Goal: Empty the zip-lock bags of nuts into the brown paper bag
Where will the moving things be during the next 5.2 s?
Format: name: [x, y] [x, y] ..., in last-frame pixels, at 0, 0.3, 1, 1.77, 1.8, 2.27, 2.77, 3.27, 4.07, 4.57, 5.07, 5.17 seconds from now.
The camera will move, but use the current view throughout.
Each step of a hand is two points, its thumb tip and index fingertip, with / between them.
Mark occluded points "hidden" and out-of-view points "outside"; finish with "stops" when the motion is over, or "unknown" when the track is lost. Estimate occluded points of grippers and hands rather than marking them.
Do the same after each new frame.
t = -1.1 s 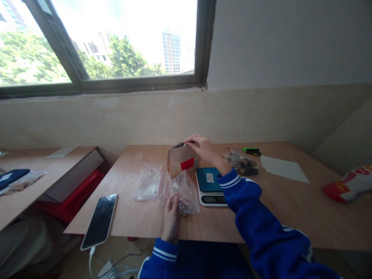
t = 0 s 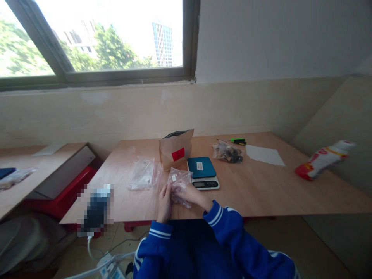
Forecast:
clear zip-lock bag of pale nuts: [180, 187] [180, 187] [176, 184] [175, 183] [175, 184] [181, 189] [157, 181] [141, 176] [150, 171] [149, 167] [151, 170] [151, 171]
clear zip-lock bag of dark nuts: [230, 153] [230, 153] [230, 153] [230, 153] [230, 153] [230, 153] [230, 152] [236, 151] [273, 186] [275, 187] [266, 189] [259, 188]
left hand: [171, 185]/[173, 182] [170, 185]/[173, 183] [167, 184]/[170, 182] [165, 184]/[165, 177] stops
right hand: [175, 192]/[170, 195] [173, 199]/[170, 196] [176, 126]/[176, 128] [178, 192]/[183, 176] [180, 193]/[184, 176] [189, 194]/[190, 181] [223, 154]/[225, 149] [245, 148]/[242, 146] [292, 183]/[289, 182] [292, 185]/[290, 184] [280, 182]/[277, 182] [271, 180]/[267, 179]

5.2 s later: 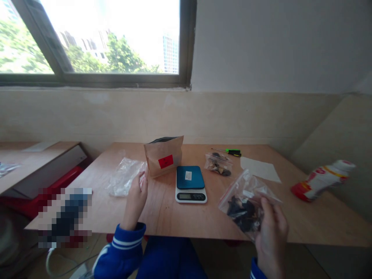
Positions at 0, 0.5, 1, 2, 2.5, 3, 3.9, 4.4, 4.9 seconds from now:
clear zip-lock bag of dark nuts: [246, 205] [199, 198] [183, 186] [174, 192] [173, 196] [174, 193] [175, 193] [192, 197] [175, 187]
left hand: [148, 180]/[147, 174] [189, 198]/[189, 198] [187, 200]/[186, 201] [179, 199]/[182, 203] [178, 198]/[180, 207] [178, 198]/[181, 205] [178, 200]/[183, 206] [176, 203]/[177, 216] [168, 196]/[173, 188]
right hand: [260, 198]/[256, 197] [211, 188]/[214, 183] [186, 193]/[188, 191] [181, 199]/[180, 199] [183, 197]/[177, 195] [181, 198]/[182, 195] [184, 197]/[186, 195] [213, 189]/[220, 194] [192, 173]/[197, 175]

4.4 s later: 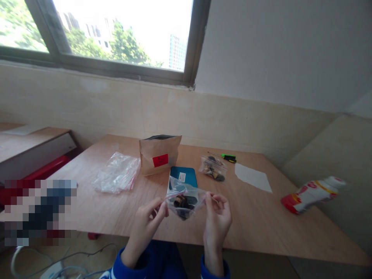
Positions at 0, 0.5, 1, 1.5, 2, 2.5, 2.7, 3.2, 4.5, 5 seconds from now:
clear zip-lock bag of dark nuts: [184, 201] [170, 189] [150, 180] [149, 184] stops
pinch of brown and tan nut pieces: hidden hidden hidden hidden [170, 130] [163, 138] [164, 133] [162, 133] hidden hidden
left hand: [167, 205]/[166, 220] [159, 197]/[165, 189] [151, 191]/[150, 186] [149, 193]/[150, 188] [147, 194]/[148, 192] [148, 194]/[148, 191] [148, 194]/[148, 191] [148, 194]/[148, 191] [149, 193]/[150, 193] [146, 192]/[149, 189]
right hand: [207, 194]/[213, 199] [187, 175]/[192, 178] [159, 181]/[154, 181] [159, 185]/[153, 184] [175, 132]/[173, 124] [167, 138]/[164, 135] [168, 133]/[165, 131] [168, 131]/[163, 131] [153, 192]/[149, 189] [172, 131]/[175, 124]

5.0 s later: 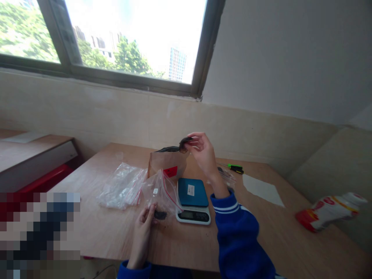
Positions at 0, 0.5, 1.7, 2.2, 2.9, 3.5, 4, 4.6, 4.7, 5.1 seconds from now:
clear zip-lock bag of dark nuts: [160, 199] [160, 198] [163, 197] [159, 195] [155, 198] [155, 199] [144, 200] [138, 200] [138, 202] [148, 200]
pinch of dark nut pieces: [185, 143] [174, 153] hidden hidden hidden hidden hidden hidden hidden hidden
dark nut piece: hidden hidden hidden [166, 199] [176, 145] hidden hidden hidden hidden hidden
dark nut piece: hidden hidden hidden hidden [156, 207] [159, 207] [168, 181] hidden hidden hidden
left hand: [155, 207]/[157, 203] [155, 208]/[156, 203] [155, 210]/[147, 202] [148, 207]/[144, 201] [140, 207]/[138, 205] [142, 210]/[136, 206] [131, 209]/[125, 204] [122, 210]/[118, 206] [125, 211]/[120, 207] [132, 210]/[130, 203]
right hand: [185, 144]/[189, 137] [181, 154]/[171, 149] [155, 211]/[158, 207] [168, 202]/[168, 199] [179, 144]/[178, 141] [164, 201]/[162, 203] [168, 181]/[172, 179] [177, 153]/[174, 148] [171, 161]/[167, 162] [159, 176]/[160, 181]

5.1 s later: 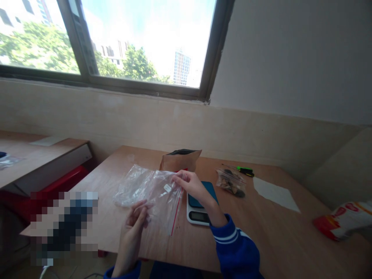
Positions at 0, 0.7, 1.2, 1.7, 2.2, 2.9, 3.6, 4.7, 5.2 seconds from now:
clear zip-lock bag of dark nuts: [161, 201] [136, 187] stops
clear zip-lock bag of brown and dark nuts: [231, 183] [232, 182] [240, 184] [211, 228] [196, 219] [206, 220] [207, 227] [172, 207] [170, 206]
tan nut piece: hidden hidden hidden hidden hidden hidden hidden [180, 191] [182, 152]
left hand: [147, 210]/[144, 204] [128, 191]/[119, 188] [160, 204]/[159, 196] [194, 221]/[191, 229] [194, 222]/[185, 229] [190, 220]/[183, 234] [187, 223]/[198, 219] [168, 208]/[170, 204] [166, 208]/[169, 203]
right hand: [172, 177]/[172, 182] [226, 189]/[227, 180] [238, 184]/[242, 175] [222, 210]/[210, 207] [197, 221]/[191, 219] [227, 212]/[227, 218] [222, 212]/[220, 215] [183, 192]/[180, 188] [186, 153]/[182, 150]

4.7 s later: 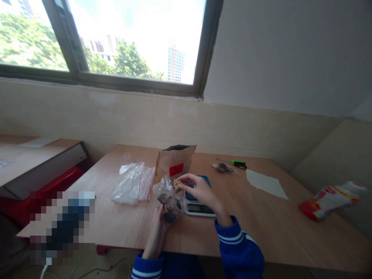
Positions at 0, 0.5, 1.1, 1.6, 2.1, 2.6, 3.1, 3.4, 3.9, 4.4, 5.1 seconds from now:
clear zip-lock bag of brown and dark nuts: [170, 200] [168, 200] [170, 199] [170, 199] [168, 198] [168, 198] [167, 199] [168, 198] [172, 200] [173, 202] [162, 196]
tan nut piece: [177, 184] [177, 148] hidden hidden hidden hidden hidden hidden hidden hidden hidden
dark nut piece: hidden hidden hidden hidden [178, 195] [183, 143] [183, 149] hidden hidden hidden hidden
pinch of dark and tan nut pieces: hidden hidden hidden hidden hidden hidden hidden hidden hidden [172, 199] [190, 141]
left hand: [166, 202]/[168, 198] [164, 202]/[167, 197] [164, 202]/[166, 195] [162, 203]/[165, 195] [160, 200]/[166, 194] [159, 202]/[165, 196] [157, 202]/[163, 195] [157, 201]/[163, 194] [163, 202]/[164, 195] [165, 204]/[162, 197] [156, 202]/[158, 194]
right hand: [179, 185]/[177, 182] [181, 148]/[178, 146] [179, 192]/[175, 195] [177, 208]/[174, 203] [181, 200]/[177, 191] [187, 145]/[184, 141] [188, 152]/[183, 151] [185, 166]/[181, 167] [172, 198]/[173, 193] [170, 212]/[167, 199] [188, 147]/[191, 136]

